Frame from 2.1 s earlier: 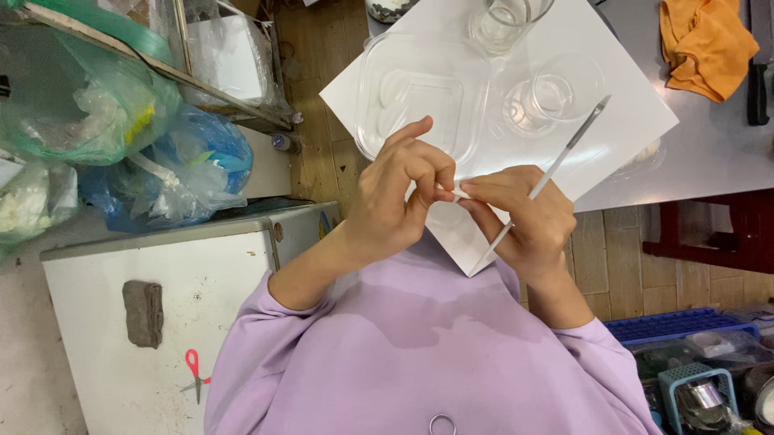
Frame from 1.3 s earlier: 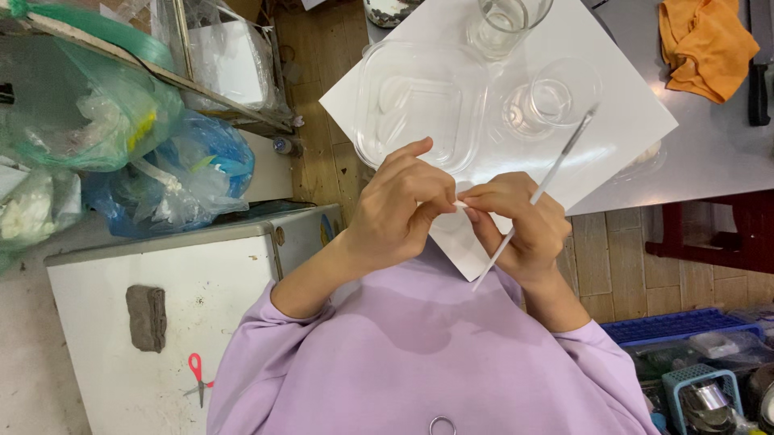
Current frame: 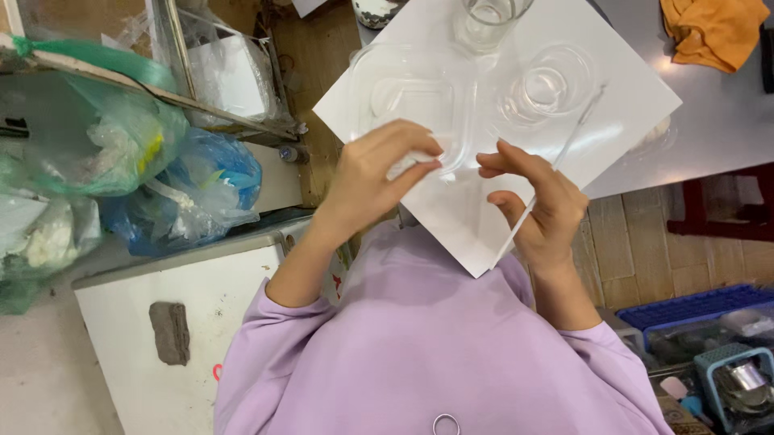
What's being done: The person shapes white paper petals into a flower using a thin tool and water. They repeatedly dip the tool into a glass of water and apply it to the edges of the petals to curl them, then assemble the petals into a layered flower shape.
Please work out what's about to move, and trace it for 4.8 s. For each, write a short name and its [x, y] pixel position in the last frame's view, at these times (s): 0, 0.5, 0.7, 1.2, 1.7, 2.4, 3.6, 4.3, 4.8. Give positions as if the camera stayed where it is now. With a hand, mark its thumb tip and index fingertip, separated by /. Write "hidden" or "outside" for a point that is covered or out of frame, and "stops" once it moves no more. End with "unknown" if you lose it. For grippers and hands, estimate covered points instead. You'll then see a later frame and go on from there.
thin white paintbrush: [547, 178] [733, 202] [661, 179] [682, 173] outside [542, 150] [594, 123] [605, 124] [606, 125]
clear plastic tray of white petals: hidden [638, 120] [638, 120] [671, 127] [686, 121] [381, 113] [425, 53] stops
white square board: [497, 106] [497, 106] [497, 106] [497, 106] [497, 106] [497, 106] [475, 121] [484, 118] [486, 114]
white paper petal: hidden hidden hidden hidden [701, 184] [388, 95] stops
left hand: [435, 165]/[434, 152] [444, 220]/[439, 182] [450, 400]/[464, 391] [436, 378]/[444, 371] [405, 179]/[387, 160] [376, 169]/[332, 98] [408, 140]/[354, 42] [389, 99]/[396, 70] [398, 101]/[404, 69]
right hand: [481, 193]/[502, 145] [715, 168]/[717, 168] [640, 152]/[652, 159] [669, 141]/[687, 148] [749, 169]/[758, 185] [489, 170]/[511, 166] [532, 143]/[588, 81] [551, 134]/[587, 88] [555, 133]/[586, 91]

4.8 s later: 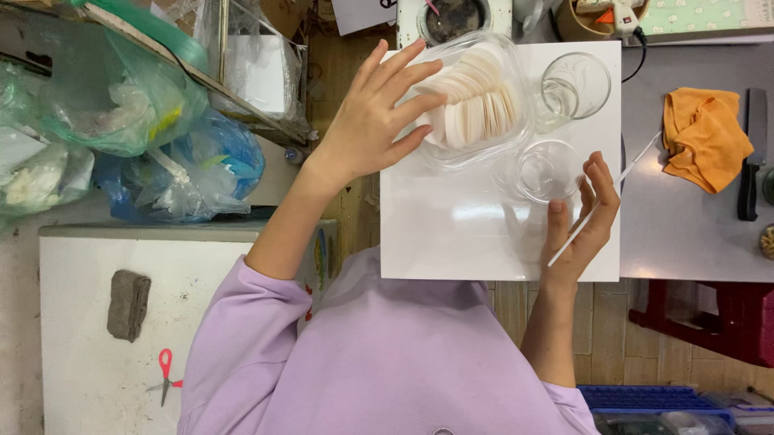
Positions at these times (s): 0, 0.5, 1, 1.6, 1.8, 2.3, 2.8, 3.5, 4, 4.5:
thin white paintbrush: [603, 199] [604, 200] [602, 200] [599, 202] [612, 212] [532, 228] [527, 235] [523, 234] [528, 228] [529, 226]
white paper petal: [434, 124] [434, 124] [434, 124] [432, 132] [431, 140] [476, 239] [467, 242] [484, 257] [478, 243] [463, 236]
left hand: [425, 128]/[438, 102] [428, 128]/[437, 103] [425, 126]/[436, 107] [426, 125]/[416, 114] [420, 120]/[411, 112] [457, 218]/[458, 202] [446, 217]/[454, 204] [461, 244]/[462, 240] [447, 226]/[446, 219] [438, 206]/[439, 192]
right hand: [557, 194]/[592, 165] [558, 194]/[591, 166] [555, 192]/[587, 167] [554, 194]/[583, 171] [556, 198]/[588, 183] [488, 247]/[494, 227] [490, 237]/[483, 222] [515, 251]/[497, 241] [506, 231]/[499, 227] [487, 233]/[493, 225]

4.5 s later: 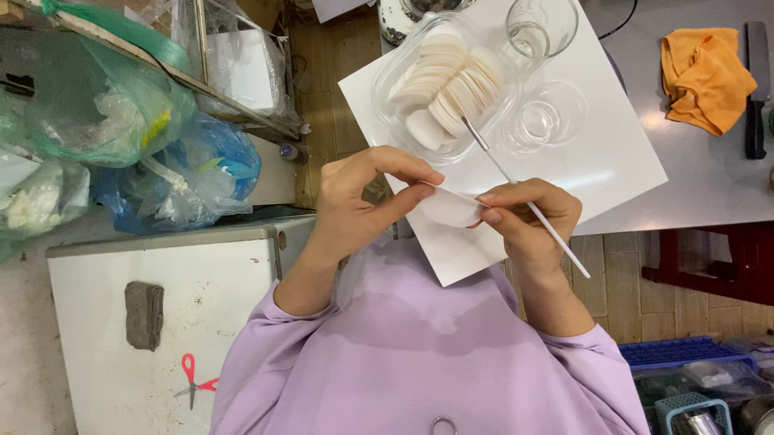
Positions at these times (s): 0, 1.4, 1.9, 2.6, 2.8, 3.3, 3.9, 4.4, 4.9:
thin white paintbrush: [526, 198] [524, 194] [540, 198] [679, 50] [673, 44] [620, 252] [633, 253] [629, 49] [614, 229]
white paper petal: [450, 208] [471, 209] [469, 190] [449, 180] [444, 177] [477, 217] [480, 203] [462, 180] [473, 197]
left hand: [429, 186]/[428, 171] [463, 238]/[463, 205] [462, 216]/[447, 169] [433, 195]/[442, 171] [425, 190]/[435, 170] [443, 215]/[469, 207] [449, 206]/[470, 195] [448, 193]/[446, 156] [467, 205]/[491, 166]
right hand: [484, 209]/[489, 201] [482, 205]/[491, 196] [490, 199]/[505, 187] [659, 50]/[654, 53] [641, 44]/[644, 53] [594, 275]/[557, 240] [552, 232]/[557, 214] [623, 62]/[632, 71] [555, 218]/[544, 198]

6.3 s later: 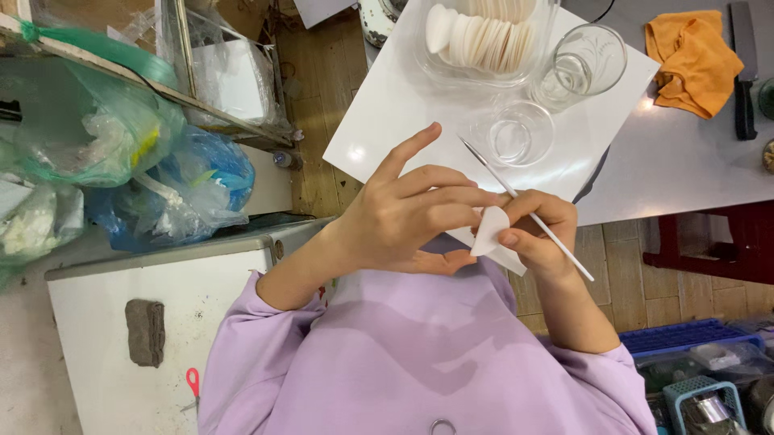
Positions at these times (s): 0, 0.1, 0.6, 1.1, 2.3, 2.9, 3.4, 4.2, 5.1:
thin white paintbrush: [527, 209] [527, 208] [520, 204] [521, 203] [534, 192] [528, 184] [522, 177] [524, 179] [500, 184]
white paper petal: [490, 231] [488, 223] [480, 202] [481, 200] [487, 203] [475, 179] [471, 173] [474, 173] [455, 185]
white paper petal: [438, 28] [438, 28] [438, 28] [425, 29] [454, 144] [462, 171] [464, 171] [473, 173] [455, 185]
left hand: [484, 256]/[476, 214] [475, 254]/[469, 200] [425, 40]/[412, 23] [415, 28]/[412, 11] [454, 154]/[447, 152] [448, 175]/[446, 178] [449, 178]/[444, 184] [467, 186]/[459, 186] [454, 187]/[449, 164]
right hand: [503, 233]/[500, 224] [500, 228]/[499, 220] [480, 212]/[491, 205] [480, 211]/[491, 203] [486, 213]/[506, 204] [481, 181]/[497, 177] [475, 172]/[490, 170] [480, 171]/[490, 170] [447, 196]/[464, 188]

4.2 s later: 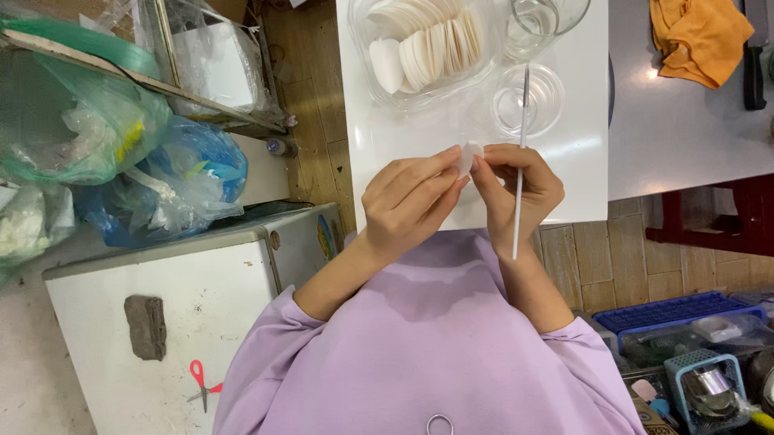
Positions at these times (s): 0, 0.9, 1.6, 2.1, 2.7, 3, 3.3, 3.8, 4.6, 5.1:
thin white paintbrush: [521, 162] [496, 169] [512, 183] [497, 190] [497, 180] [496, 181] [497, 180] [503, 186] [524, 190] [523, 174]
white paper petal: [469, 158] [449, 173] [452, 187] [433, 182] [436, 167] stops
white paper petal: [467, 158] [449, 172] [453, 186] [434, 182] [436, 167] stops
white paper petal: hidden hidden hidden [394, 62] [398, 59] [397, 53] [396, 46] [395, 31] [468, 201] [477, 176]
left hand: [462, 172]/[453, 173] [448, 173]/[442, 149] [441, 183]/[445, 172] [419, 149]/[421, 139] [407, 65]/[394, 41] [408, 67]/[391, 40] [399, 58]/[385, 36] [382, 45]/[375, 27] [456, 184]/[457, 166] [467, 174]/[474, 147]
right hand: [475, 156]/[486, 154] [441, 184]/[459, 175] [466, 186]/[474, 174] [462, 183]/[466, 172] [461, 181]/[466, 168] [461, 182]/[465, 168] [461, 181]/[466, 169] [466, 185]/[471, 173] [469, 201]/[489, 173] [482, 193]/[492, 178]

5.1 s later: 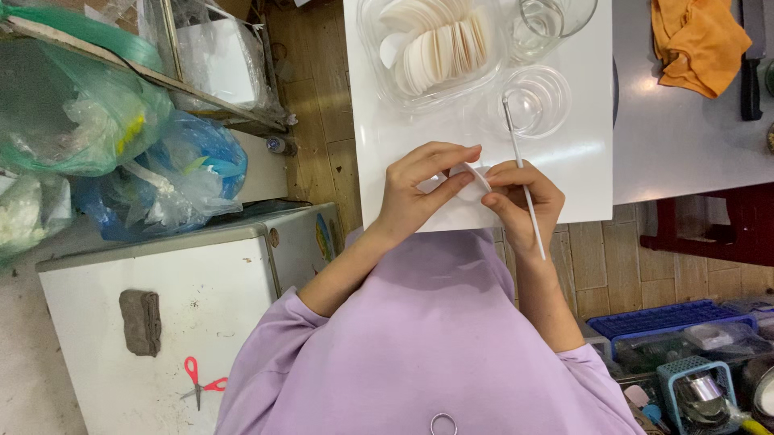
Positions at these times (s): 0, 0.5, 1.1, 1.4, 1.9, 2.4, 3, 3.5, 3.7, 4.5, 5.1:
thin white paintbrush: [524, 179] [506, 198] [545, 186] [550, 190] [637, 205] [580, 0] [604, 220] [614, 214] [571, 233] [466, 171] [514, 201]
white paper petal: [439, 167] [439, 167] [439, 167] [439, 167] [439, 167] [439, 167] [439, 167] [441, 170] [441, 171] [443, 174] [457, 201]
white paper petal: [439, 167] [439, 167] [439, 167] [439, 167] [439, 167] [439, 167] [439, 167] [441, 170] [441, 171] [443, 174] [457, 201]
white paper petal: [478, 179] [469, 223] [487, 197] [486, 197] [440, 193] [420, 175] [460, 207] [457, 198] [470, 183] [409, 185] [436, 199]
left hand: [468, 177]/[475, 150] [444, 208]/[475, 184] [472, 228]/[479, 193] [475, 223]/[467, 176] [420, 205]/[434, 165] [394, 186]/[419, 155] [424, 208]/[453, 196] [422, 204]/[450, 193] [439, 189]/[460, 174] [389, 205]/[392, 176] [430, 206]/[428, 175]
right hand: [483, 196]/[493, 182] [503, 218]/[490, 219] [503, 191]/[514, 184] [510, 186]/[514, 177] [621, 202]/[590, 151] outside [560, 238]/[528, 211] [548, 212]/[540, 195] [504, 203]/[523, 194] [453, 180]/[456, 177] [480, 199]/[474, 196]

